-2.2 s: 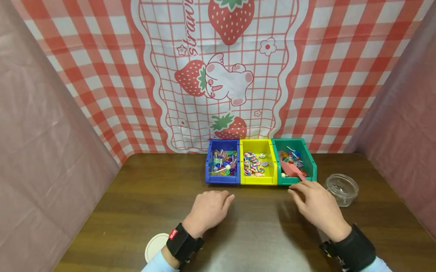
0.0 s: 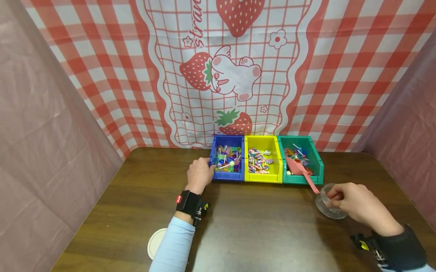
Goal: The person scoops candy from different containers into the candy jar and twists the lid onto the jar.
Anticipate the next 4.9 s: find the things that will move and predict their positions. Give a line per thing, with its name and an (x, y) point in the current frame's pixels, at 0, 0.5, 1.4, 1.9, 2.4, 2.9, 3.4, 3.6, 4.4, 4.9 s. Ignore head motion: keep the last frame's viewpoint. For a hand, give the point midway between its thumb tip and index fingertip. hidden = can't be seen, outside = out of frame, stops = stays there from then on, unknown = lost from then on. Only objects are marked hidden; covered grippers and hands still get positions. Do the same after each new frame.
clear round plastic jar: (331, 202) (316, 208) (289, 215) (272, 220) (260, 220) stops
pink plastic scoop: (298, 169) (298, 169) (298, 169) (298, 169) (298, 169) (298, 169) (296, 166) (297, 166) (302, 165) (303, 159)
right hand: (329, 201) (315, 211) (291, 225) (277, 230) (264, 230) (299, 182) (305, 174) (304, 174) (313, 171) (316, 161)

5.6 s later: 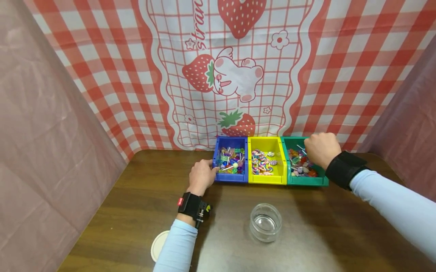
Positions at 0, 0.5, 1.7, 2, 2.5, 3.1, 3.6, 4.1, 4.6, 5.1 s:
right hand: (316, 149) (310, 148) (315, 155) (313, 157) (305, 156) (314, 156) (312, 155) (310, 156) (314, 155) (315, 154)

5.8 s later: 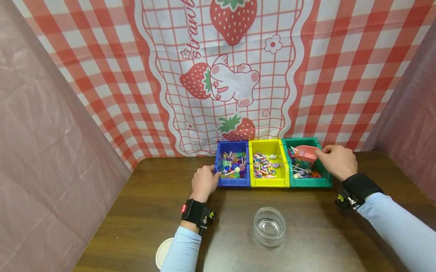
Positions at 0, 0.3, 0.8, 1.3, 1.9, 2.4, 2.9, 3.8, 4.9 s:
pink plastic scoop: (307, 153) (310, 154) (309, 153) (293, 168) (279, 204) (277, 214) (275, 215) (278, 205) (313, 155)
scoopful of pink, yellow and orange lollipops: (296, 151) (301, 150) (307, 151) (289, 168) (279, 206) (273, 217) (273, 219) (269, 227) (269, 227)
right hand: (321, 154) (326, 154) (324, 153) (308, 167) (292, 195) (287, 204) (286, 205) (289, 195) (323, 150)

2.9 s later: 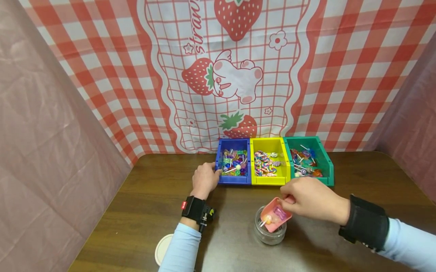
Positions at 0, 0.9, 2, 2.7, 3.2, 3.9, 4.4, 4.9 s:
pink plastic scoop: (277, 214) (280, 204) (315, 154) (312, 158) (310, 160) (306, 154) (306, 155) (302, 156)
scoopful of pink, yellow and orange lollipops: (274, 218) (270, 226) stops
right hand: (287, 204) (291, 194) (325, 149) (316, 154) (318, 153) (316, 148) (316, 149) (311, 150)

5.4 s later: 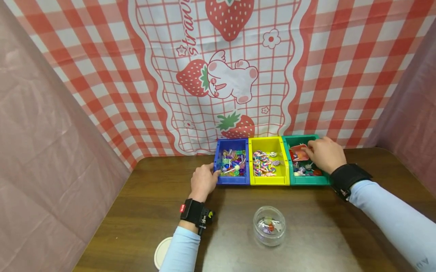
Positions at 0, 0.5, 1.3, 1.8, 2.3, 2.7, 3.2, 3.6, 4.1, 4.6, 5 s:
pink plastic scoop: (300, 153) (302, 156) (306, 151) (311, 150) (314, 147) (316, 145) (315, 147) (312, 151) (298, 171) (282, 194) (280, 202)
scoopful of red, orange and blue lollipops: hidden (295, 156) (296, 151) (300, 148) (303, 144) (305, 142) (315, 145) (313, 150) (299, 171) (284, 196) (282, 203)
right hand: (309, 150) (312, 151) (323, 150) (328, 151) (329, 149) (329, 146) (325, 145) (325, 150) (312, 167) (295, 185) (290, 193)

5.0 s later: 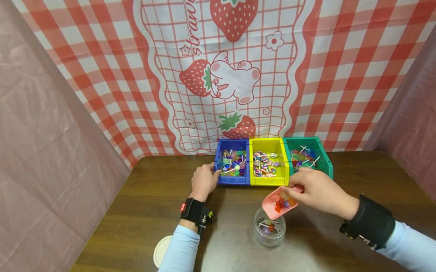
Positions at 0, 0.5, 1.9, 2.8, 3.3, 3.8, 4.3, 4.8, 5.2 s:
pink plastic scoop: (281, 202) (279, 207) (301, 171) (310, 156) (307, 160) (301, 158) (298, 157) (302, 158) (302, 159)
scoopful of red, orange and blue lollipops: (281, 204) (269, 222) (271, 226) stops
right hand: (291, 194) (290, 198) (312, 168) (321, 151) (317, 155) (311, 154) (309, 155) (317, 157) (317, 157)

